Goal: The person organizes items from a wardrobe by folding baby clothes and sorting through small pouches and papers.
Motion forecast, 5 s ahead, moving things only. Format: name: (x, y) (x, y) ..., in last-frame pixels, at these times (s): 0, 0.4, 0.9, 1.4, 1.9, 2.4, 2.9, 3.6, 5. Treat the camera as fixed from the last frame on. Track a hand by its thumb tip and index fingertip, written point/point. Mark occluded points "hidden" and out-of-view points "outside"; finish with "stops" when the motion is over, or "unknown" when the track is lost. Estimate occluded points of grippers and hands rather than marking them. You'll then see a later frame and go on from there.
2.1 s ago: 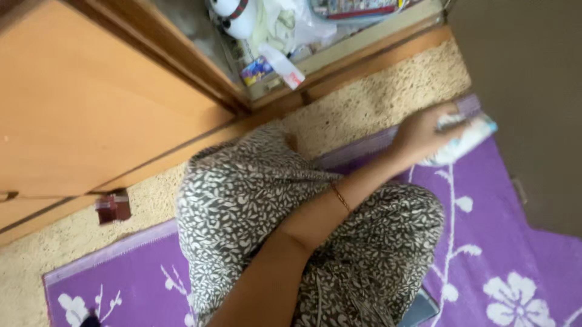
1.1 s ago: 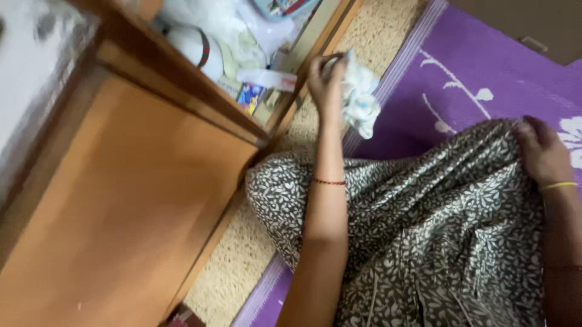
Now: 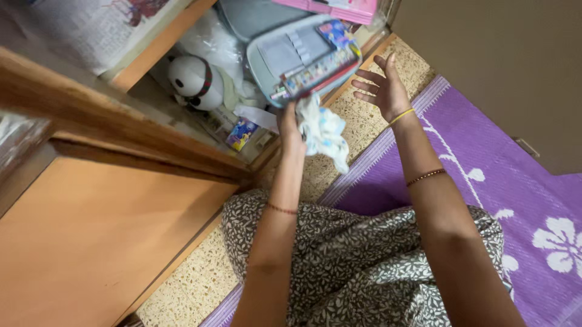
small white cloth with blue print: (324, 133) (341, 204) (361, 253) (351, 266) (360, 252) (351, 230) (357, 227) (433, 137) (473, 165)
grey-blue zip pencil case: (296, 44) (326, 91) (361, 154) (353, 189) (359, 172) (370, 155) (368, 145) stops
pink cartoon pencil box: (335, 7) (338, 33) (372, 84) (387, 102) (417, 104) (433, 94) (443, 96) (448, 106) (448, 106)
clear plastic bag: (216, 44) (216, 44) (216, 44) (216, 44) (216, 44) (216, 44) (216, 44) (216, 44) (366, 117)
white paper envelope with logo: (286, 79) (286, 79) (286, 79) (286, 79) (286, 79) (286, 79) (286, 79) (286, 79) (408, 148)
left hand: (291, 99)/(299, 95) (319, 168)/(325, 160) (347, 224)/(354, 222) (336, 245)/(350, 246) (347, 227)/(357, 229) (342, 199)/(345, 198) (346, 194)/(356, 198) (337, 96)/(333, 85) (395, 174)/(397, 170)
right hand: (394, 57)/(377, 59) (392, 82)/(379, 74) (413, 170)/(410, 157) (391, 191)/(386, 180) (425, 169)/(427, 158) (414, 124)/(441, 106) (436, 125)/(460, 112) (437, 153)/(443, 138) (419, 156)/(424, 137)

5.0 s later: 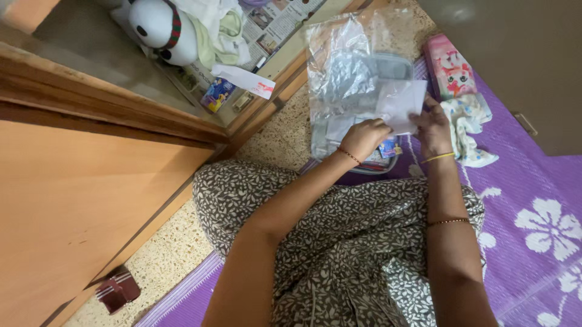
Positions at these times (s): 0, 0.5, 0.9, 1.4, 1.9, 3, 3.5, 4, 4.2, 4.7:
clear plastic bag: (356, 73) (360, 75) (383, 94) (408, 96) (411, 90) (419, 84) (417, 91) (412, 87) (409, 91) (402, 103)
white paper envelope with logo: (400, 105) (445, 120) (408, 125) (405, 126) (406, 125) (408, 135) (407, 138) (400, 137) (399, 140) (398, 134)
plain white folded paper: hidden hidden outside outside (350, 18) (386, 93) (387, 97) (384, 98) stops
purple cartoon pencil case: hidden outside outside outside outside (326, 2) (332, 96) (330, 107) stops
pale green and white dotted baby blanket: (218, 36) (218, 36) (218, 36) (218, 36) (218, 36) (218, 36) (218, 36) (218, 36) (216, 11) (344, 4)
left hand: (387, 136)/(389, 131) (370, 137)/(379, 135) (395, 150)/(392, 138) (224, 2)/outside (334, 43)/(335, 38) (321, 58)/(301, 19) (324, 107)/(318, 78) outside outside (363, 44)/(382, 33)
right hand: (413, 116)/(419, 96) (442, 118)/(464, 105) (416, 118)/(426, 97) (428, 108)/(428, 94) (426, 108)/(425, 96) (422, 110)/(422, 99) (423, 113)/(423, 101) (416, 113)/(419, 103) (413, 113)/(419, 105) (393, 111)/(437, 70)

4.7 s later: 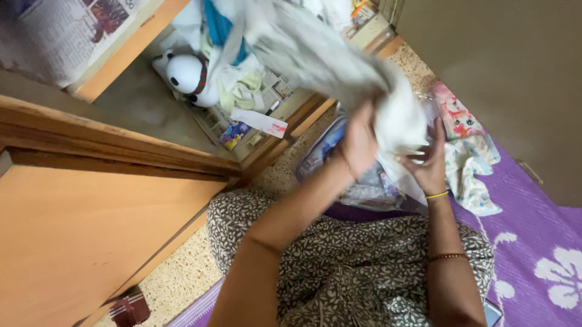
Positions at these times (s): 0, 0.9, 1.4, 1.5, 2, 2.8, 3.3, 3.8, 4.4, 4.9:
plain white folded paper: (387, 154) (365, 201) stops
pale green and white dotted baby blanket: (341, 73) (377, 267) outside outside outside outside outside outside (341, 307) (345, 282)
bright blue flat box: (223, 29) (313, 208) (268, 272) stops
crumpled white tissue: hidden (283, 213) (314, 325) stops
left hand: (364, 98)/(382, 88) (419, 312)/(428, 311) (360, 257)/(355, 238) (365, 258)/(354, 229) (329, 194)/(325, 182) (339, 239)/(361, 241) outside (190, 280)/(201, 269) (203, 215)/(209, 216) (265, 224)/(275, 219)
right hand: (398, 158)/(440, 120) (359, 205)/(379, 166) (372, 245)/(383, 213) (373, 250)/(382, 219) (416, 236)/(417, 212) (372, 248)/(371, 199) (364, 253)/(362, 211) (395, 293)/(394, 258) (401, 297)/(400, 281) (399, 251)/(400, 246)

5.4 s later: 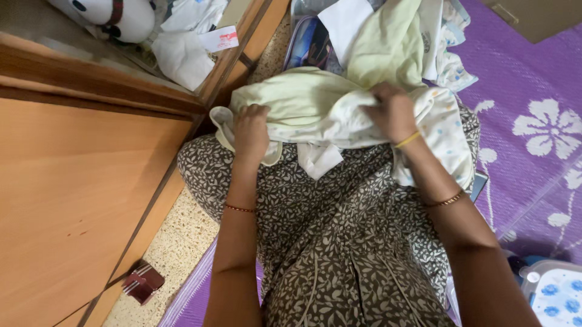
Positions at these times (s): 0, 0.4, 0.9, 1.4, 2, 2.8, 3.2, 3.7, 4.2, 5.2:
pale green and white dotted baby blanket: (341, 107) (387, 89) (395, 120) (400, 120) (399, 130) (386, 125) (381, 122) (380, 121) (323, 127) (223, 97)
left hand: (261, 120)/(268, 109) (297, 126)/(294, 125) (252, 104)/(258, 99) (348, 155)/(338, 150) (400, 147)/(401, 115) (349, 93)/(363, 72) (331, 87)/(340, 73) (333, 94)/(330, 80) (137, 113)/(109, 87) outside
right hand: (368, 108)/(370, 95) (533, 64)/(547, 54) (578, 185)/outside (465, 158)/(466, 153) (355, 207)/(344, 198) (372, 100)/(377, 86) (352, 84)/(363, 48) (329, 103)/(327, 64) (322, 133)/(315, 105) (391, 111)/(398, 89)

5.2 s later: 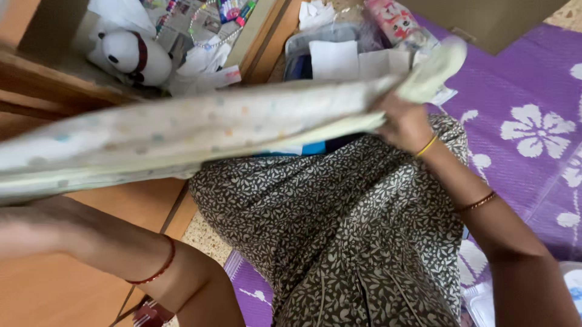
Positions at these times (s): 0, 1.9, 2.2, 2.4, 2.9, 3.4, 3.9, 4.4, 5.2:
pale green and white dotted baby blanket: (227, 127) (225, 148) (248, 129) (278, 125) (284, 147) (294, 141) (294, 155) (288, 158) (296, 138)
right hand: (375, 127)/(378, 106) (399, 74)/(398, 67) (426, 50)/(427, 41) (397, 62)/(392, 56) (337, 122)/(339, 111) (350, 154)/(342, 145) (340, 158)/(337, 154) (314, 143)/(313, 137) (372, 109)/(381, 109)

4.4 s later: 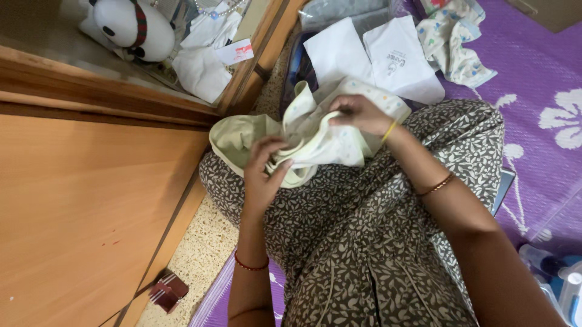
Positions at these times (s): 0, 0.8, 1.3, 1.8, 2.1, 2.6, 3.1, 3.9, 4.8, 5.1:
pale green and white dotted baby blanket: (305, 138) (317, 119) (320, 120) (324, 119) (317, 115) (439, 77) (441, 47) (427, 66) (454, 78) (448, 79)
left hand: (292, 163)/(287, 146) (326, 124)/(318, 99) (337, 114)/(342, 96) (323, 112)/(336, 88) (312, 110)/(321, 72) (368, 141)/(373, 124) (290, 130)/(303, 124) (384, 149)/(383, 138) (298, 166)/(303, 157) (292, 156)/(288, 144)
right hand: (334, 121)/(333, 114) (410, 90)/(421, 90) (358, 130)/(367, 119) (360, 130)/(366, 114) (365, 105)/(363, 89) outside unknown

